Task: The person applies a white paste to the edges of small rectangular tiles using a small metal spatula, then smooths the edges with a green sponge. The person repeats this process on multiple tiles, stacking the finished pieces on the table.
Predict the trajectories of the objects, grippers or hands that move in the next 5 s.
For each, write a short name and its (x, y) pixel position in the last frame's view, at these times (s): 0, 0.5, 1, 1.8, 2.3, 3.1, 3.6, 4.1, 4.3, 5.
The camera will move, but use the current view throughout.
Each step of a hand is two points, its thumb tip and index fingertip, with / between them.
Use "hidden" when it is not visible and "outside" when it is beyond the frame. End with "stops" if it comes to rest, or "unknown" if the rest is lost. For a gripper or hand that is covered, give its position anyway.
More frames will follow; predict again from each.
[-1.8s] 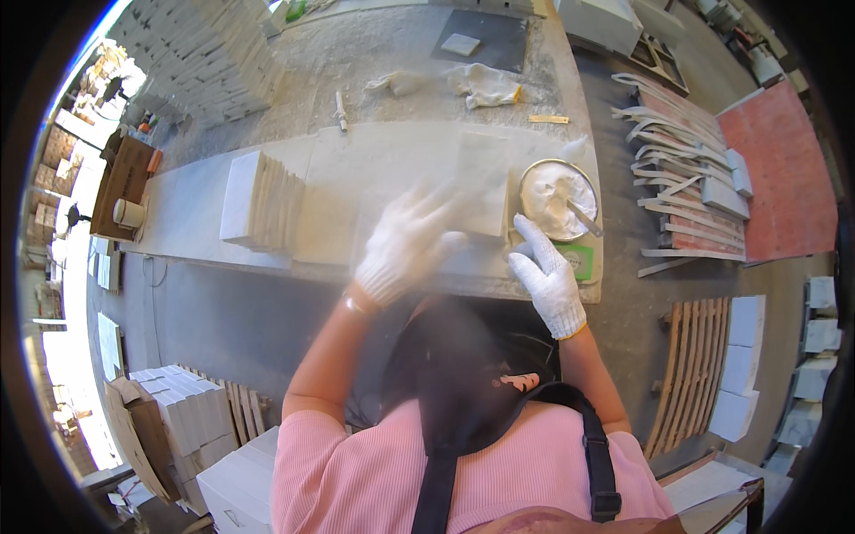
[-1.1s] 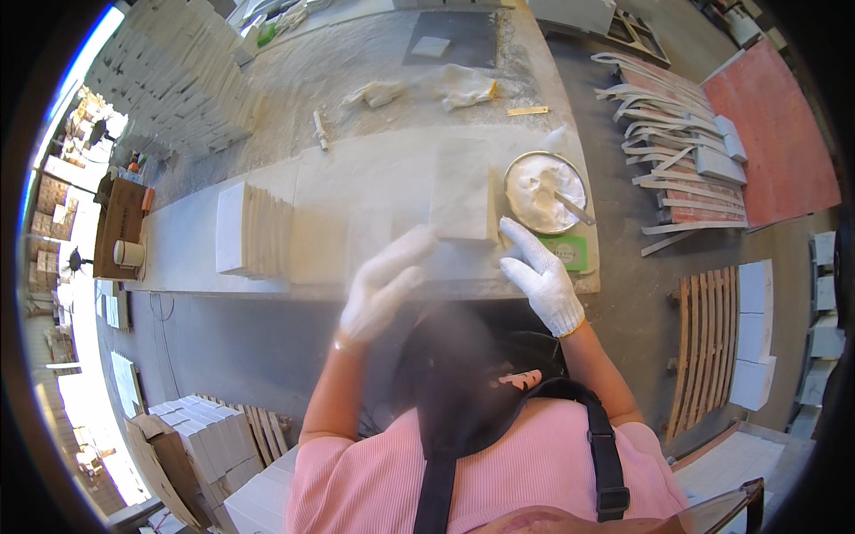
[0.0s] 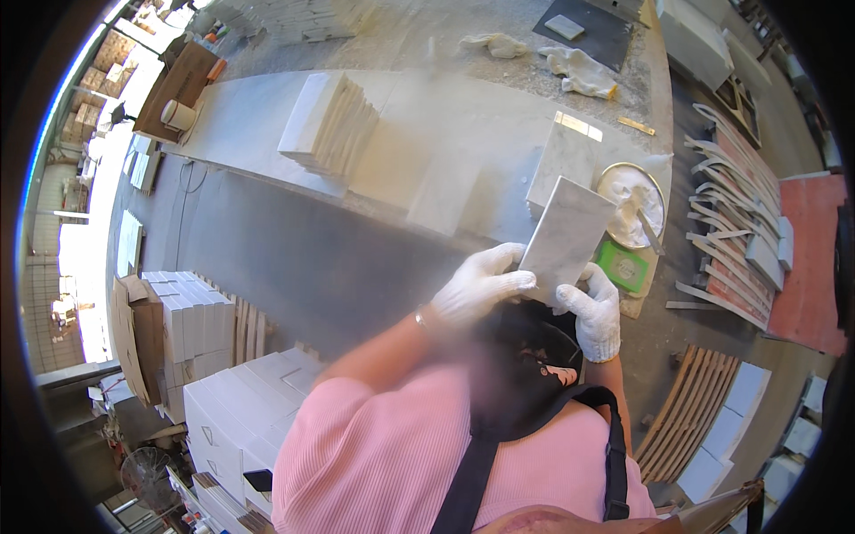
white marble tile: (566, 240) (345, 158) (319, 100) (310, 101) hidden hidden hidden hidden hidden (314, 106)
left hand: (535, 275)/(540, 258) (309, 187)/(322, 174) (293, 111)/(298, 113) (336, 85)/(329, 75) (597, 254)/(603, 235) (640, 329)/(653, 317) (645, 331)/(660, 316) (655, 300)/(671, 281) (658, 283)/(676, 263) (522, 122)/(540, 84)
right hand: (565, 282)/(562, 268) (577, 280)/(569, 271) (581, 289)/(573, 279) (570, 309)/(563, 298) (627, 355)/(624, 341) (635, 390)/(634, 378) (627, 418)/(629, 405) (638, 404)/(646, 391) (639, 399)/(646, 381) (631, 332)/(628, 319)

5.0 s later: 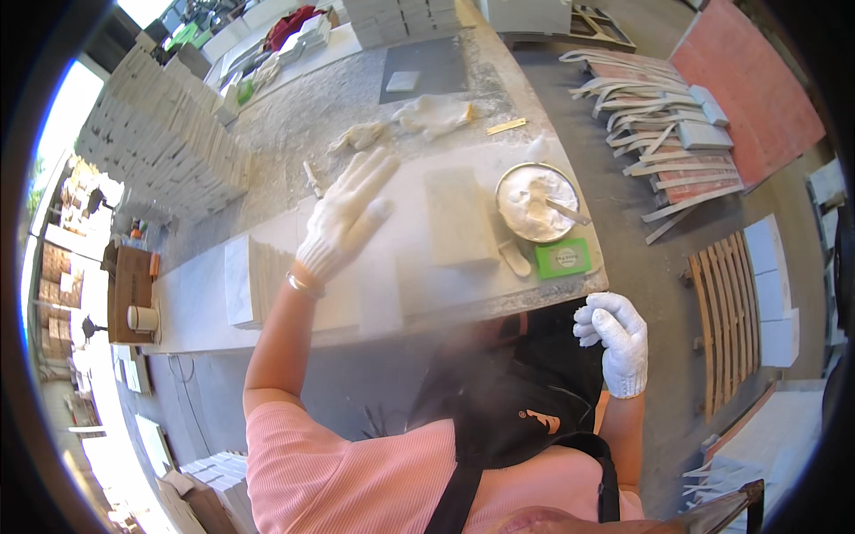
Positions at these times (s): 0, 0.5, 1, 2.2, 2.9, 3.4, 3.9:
white marble tile: (456, 214) (456, 214) (471, 241) (565, 337) (555, 322) (549, 320) (529, 298)
left hand: (391, 208)/(390, 163) (492, 238)/(485, 187) (437, 291)/(430, 260) (552, 337)/(553, 318) (541, 322)/(545, 303) (524, 313)/(535, 299) (499, 294)/(512, 277)
right hand: (598, 310)/(590, 299) (547, 274)/(539, 268) (518, 271)/(521, 251) (609, 262)/(603, 243) (607, 280)/(593, 270) (574, 303)/(566, 289) (555, 364)/(550, 327)

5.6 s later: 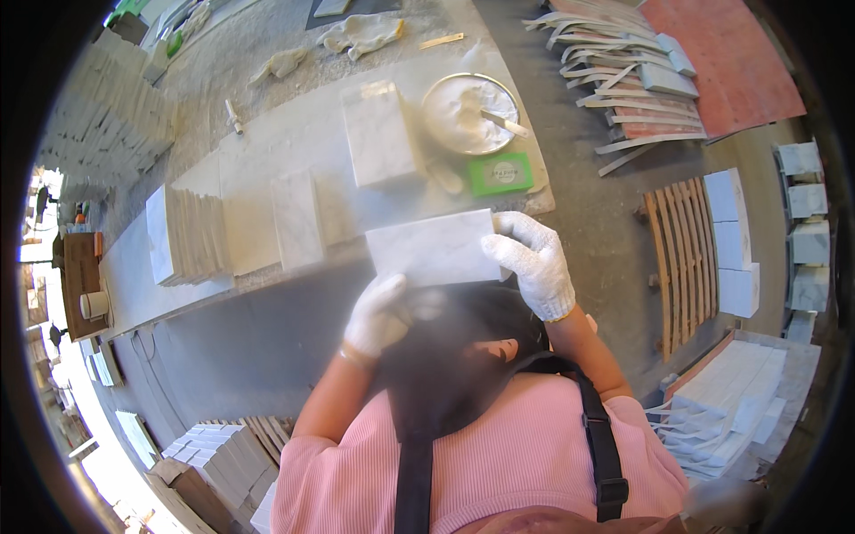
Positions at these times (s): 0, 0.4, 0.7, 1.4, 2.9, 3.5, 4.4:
white marble tile: (434, 250) (430, 250) (427, 251) (477, 223) (488, 185) stops
left hand: (396, 277)/(420, 258) (398, 274)/(421, 256) (399, 276)/(418, 257) (469, 219)/(460, 210) (480, 173)/(476, 172) stops
right hand: (487, 241)/(476, 232) (482, 248)/(471, 232) (480, 249)/(473, 230) (518, 188)/(511, 175) (513, 118)/(506, 114) (532, 123)/(522, 114) (513, 122)/(506, 117)

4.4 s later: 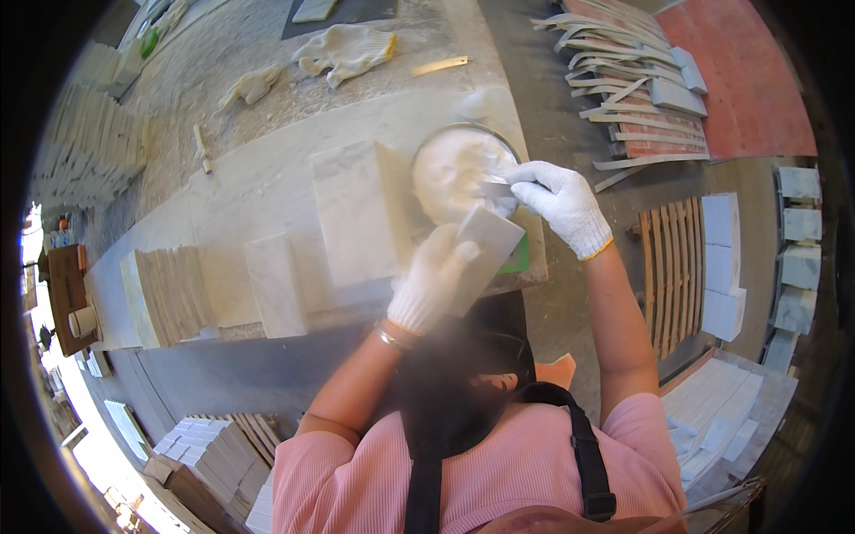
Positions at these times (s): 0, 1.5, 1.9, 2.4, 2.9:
small metal spatula: (498, 188) (515, 185) stops
small translucent squeeze bottle: (474, 104) (474, 104) (474, 104) (530, 122) (541, 215)
right hand: (516, 187)/(509, 177) (550, 189)/(542, 179) (501, 131)/(516, 99) (524, 148)/(521, 123) (532, 231)/(530, 204)

